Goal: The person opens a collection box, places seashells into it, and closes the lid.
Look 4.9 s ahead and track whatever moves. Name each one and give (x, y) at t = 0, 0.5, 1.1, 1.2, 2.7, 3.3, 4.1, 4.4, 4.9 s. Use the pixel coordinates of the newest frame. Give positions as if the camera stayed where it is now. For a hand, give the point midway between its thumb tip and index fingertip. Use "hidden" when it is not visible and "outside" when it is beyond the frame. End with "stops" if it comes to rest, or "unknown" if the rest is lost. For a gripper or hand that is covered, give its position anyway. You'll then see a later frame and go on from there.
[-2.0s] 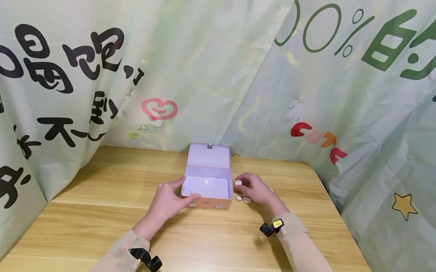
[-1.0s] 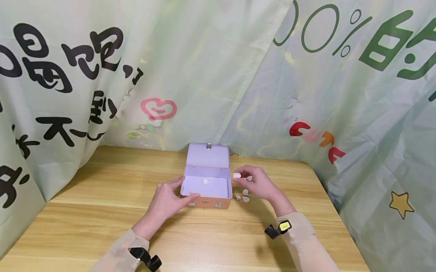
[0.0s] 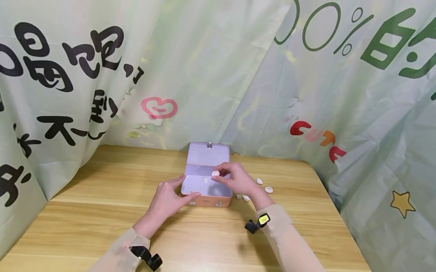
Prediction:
round pale seashell: (215, 174) (210, 174) (206, 177) (206, 178) (196, 189) stops
right hand: (216, 177) (210, 177) (207, 181) (206, 182) (242, 174) (254, 174) (253, 178) stops

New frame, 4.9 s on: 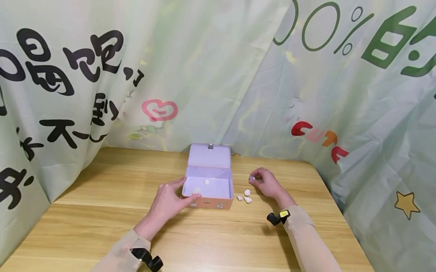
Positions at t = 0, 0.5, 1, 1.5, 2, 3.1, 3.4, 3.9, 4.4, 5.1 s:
small dark seashell: (253, 178) (253, 174) (244, 172) (233, 171) (224, 172) (211, 179) (205, 188) stops
right hand: (254, 180) (254, 173) (245, 172) (233, 171) (224, 173) (212, 182) (213, 180) (233, 171) (250, 186) (250, 194)

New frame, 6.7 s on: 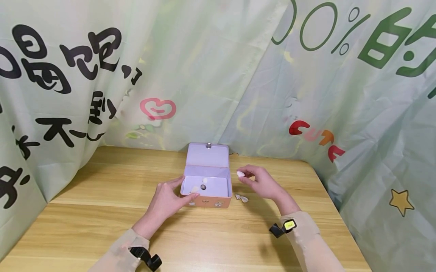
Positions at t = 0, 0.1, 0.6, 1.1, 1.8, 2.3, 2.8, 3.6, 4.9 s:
white seashell: (240, 175) (238, 174) (227, 171) (217, 175) (208, 180) (216, 185) stops
small white seashell with brown edge: (238, 197) (238, 197) (238, 197) (238, 197) (238, 197) (238, 197) (238, 197) (238, 195) (239, 182)
right hand: (241, 177) (239, 176) (228, 174) (217, 178) (209, 184) (216, 178) (238, 176) (240, 196) (242, 183)

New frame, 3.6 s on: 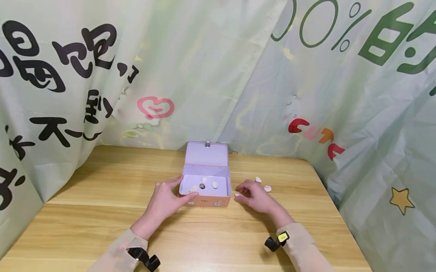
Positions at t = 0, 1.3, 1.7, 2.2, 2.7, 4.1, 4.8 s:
small white seashell with brown edge: (237, 194) (238, 181) (236, 177) (233, 172) (226, 170) (208, 177) (216, 178)
right hand: (239, 196) (241, 183) (239, 179) (235, 175) (227, 173) (209, 180) (221, 174)

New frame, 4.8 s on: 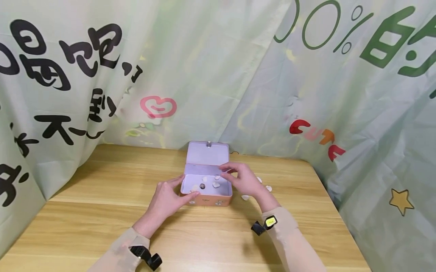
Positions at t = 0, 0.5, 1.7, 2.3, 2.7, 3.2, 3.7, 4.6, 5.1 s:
white teardrop seashell: (245, 197) (245, 197) (247, 188) (242, 176) (236, 172) (227, 171) (219, 173) (210, 178) (209, 180)
right hand: (223, 173) (243, 182) (248, 192) (243, 178) (236, 175) (226, 174) (218, 176) (210, 182) (209, 184)

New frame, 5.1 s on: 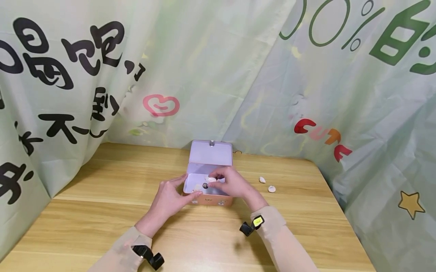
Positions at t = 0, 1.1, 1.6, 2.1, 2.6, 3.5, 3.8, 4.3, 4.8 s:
white teardrop seashell: (212, 180) (211, 189) stops
white oval seashell: (262, 180) (262, 180) (262, 179) (264, 180) (261, 173) (245, 167) (240, 167) (229, 169) (219, 172)
right hand: (212, 183) (257, 170) (264, 177) (264, 180) (261, 172) (244, 167) (239, 167) (229, 171) (218, 174)

